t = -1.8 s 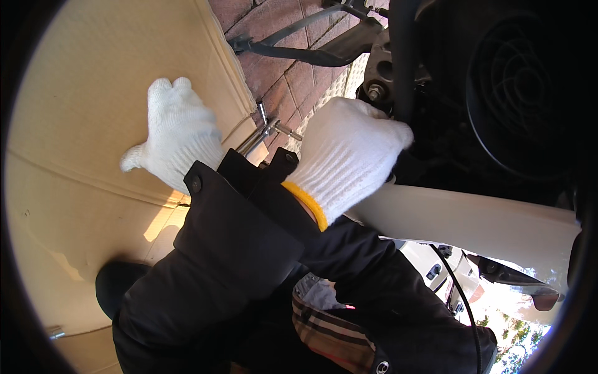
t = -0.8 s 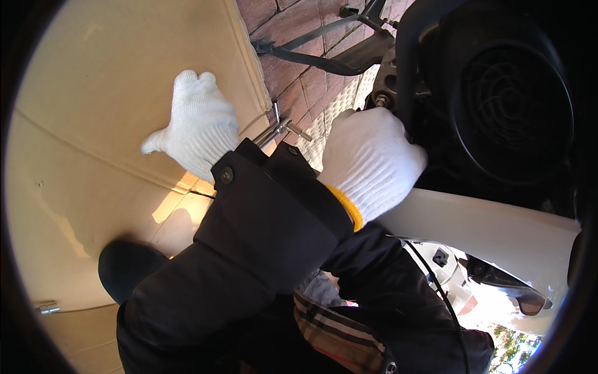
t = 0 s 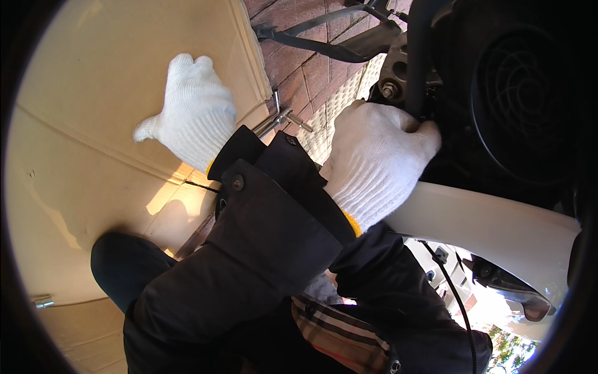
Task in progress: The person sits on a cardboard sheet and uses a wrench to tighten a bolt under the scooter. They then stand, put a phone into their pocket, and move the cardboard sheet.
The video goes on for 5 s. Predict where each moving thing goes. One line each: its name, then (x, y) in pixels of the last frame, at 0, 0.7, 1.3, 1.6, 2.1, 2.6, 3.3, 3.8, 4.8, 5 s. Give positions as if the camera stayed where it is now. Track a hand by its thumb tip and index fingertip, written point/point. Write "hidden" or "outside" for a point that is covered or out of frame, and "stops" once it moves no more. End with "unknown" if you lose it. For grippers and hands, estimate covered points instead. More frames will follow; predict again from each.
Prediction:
left hand: (426, 128)/(412, 160) (424, 133)/(405, 150) (422, 130)/(394, 104) (422, 128)/(398, 113) (415, 125)/(391, 101) (389, 98)/(377, 77) (326, 130)/(343, 113) (408, 134)/(409, 119) (49, 113)/(53, 82) (43, 127)/(48, 92)
right hand: (147, 134)/(184, 81) (148, 134)/(184, 82) (146, 134)/(184, 81) (146, 134)/(184, 81) (147, 135)/(184, 82) (149, 139)/(184, 83) (134, 131)/(165, 75) (130, 142)/(154, 84) (149, 135)/(187, 83) (148, 136)/(184, 84)

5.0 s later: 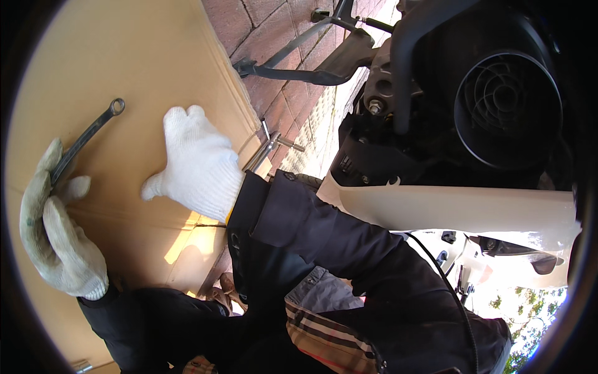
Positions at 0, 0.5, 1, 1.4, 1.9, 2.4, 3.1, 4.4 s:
small dark combination wrench: (86, 137) (101, 175) (103, 174) (104, 173) (108, 165) (113, 169) (113, 173) (117, 172)
left hand: (44, 204)/(41, 166) (53, 224)/(45, 172) unknown

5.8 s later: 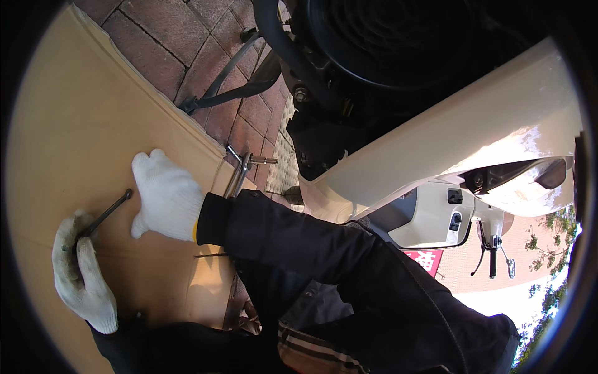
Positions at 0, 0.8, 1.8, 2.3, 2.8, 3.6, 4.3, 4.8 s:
small dark combination wrench: (105, 214) (89, 215) (89, 215) (89, 215) (89, 215) (89, 215) hidden hidden
left hand: (76, 239)/(67, 214) (111, 325)/(107, 347) (105, 324)/(98, 344) (186, 345)/(163, 344) outside (357, 363)/(351, 360) unknown
right hand: (141, 233)/(147, 178) (153, 237)/(152, 185) (160, 244)/(161, 192) (216, 269)/(189, 241) (304, 372)/outside (407, 370)/(392, 363) unknown

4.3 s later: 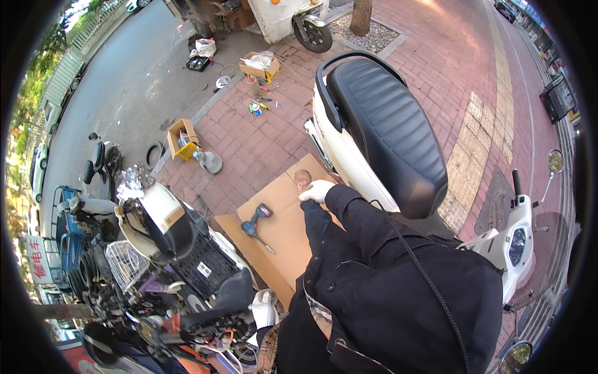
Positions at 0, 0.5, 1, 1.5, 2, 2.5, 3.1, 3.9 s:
left hand: (265, 294)/(270, 291) (220, 224)/(225, 223) (176, 145)/(180, 146) (174, 130)/(177, 136) (156, 100)/(159, 104) (155, 99)/(156, 101) (129, 94)/(131, 95) (150, 50)/(151, 51)
right hand: (299, 199)/(310, 198) (259, 97)/(265, 98) (278, 73)/(287, 78) (219, 59)/(225, 62) (212, 44)/(215, 48) (182, 45)/(185, 49) (168, 33)/(173, 34) (177, 26)/(179, 28)

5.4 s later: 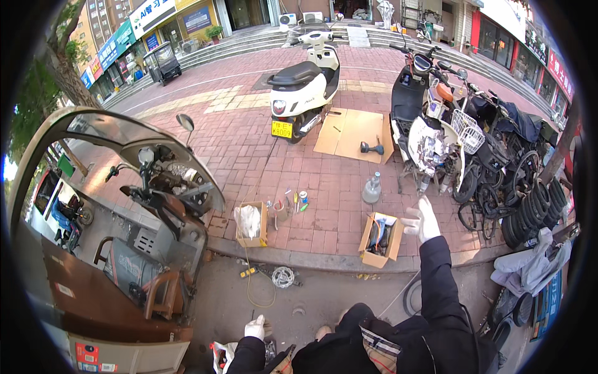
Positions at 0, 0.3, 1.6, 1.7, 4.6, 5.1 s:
blue cordless impact driver: (373, 149) (373, 149) (373, 149) (373, 149) (373, 184) (378, 188)
left hand: (260, 321)/(266, 325) (276, 254)/(281, 260) (301, 96)/(298, 100) (301, 94)/(296, 95) unknown
right hand: (420, 201)/(420, 198) (411, 178)/(409, 183) (387, 125)/(388, 135) (386, 123)/(387, 132) (372, 191)/(371, 191) (377, 195)/(375, 195)

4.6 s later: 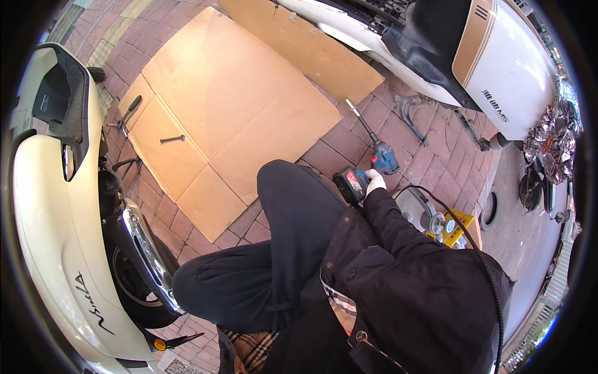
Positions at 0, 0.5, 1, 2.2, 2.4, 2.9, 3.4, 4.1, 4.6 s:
small dark combination wrench: (172, 139) (172, 139) (172, 139) (156, 124) (128, 116) (144, 130) hidden hidden hidden
blue cordless impact driver: (372, 170) (380, 167) (388, 154) hidden hidden hidden hidden (384, 160) (384, 160)
black-handled ratchet with socket: (130, 110) (130, 110) (130, 110) (130, 110) (125, 113) (135, 124) (241, 95) (348, 142) (348, 142)
silver L-shaped wrench: hidden hidden hidden (128, 120) (124, 124) (135, 133) (251, 108) (348, 140) (348, 140)
right hand: (365, 170)/(361, 171) (375, 166)/(371, 169) (372, 167)/(382, 171) (164, 124)/(163, 123) (137, 113)/(132, 111) (150, 128)/(155, 128) (273, 115)/(277, 114) (358, 109)/(374, 94) (322, 48)/(338, 46)

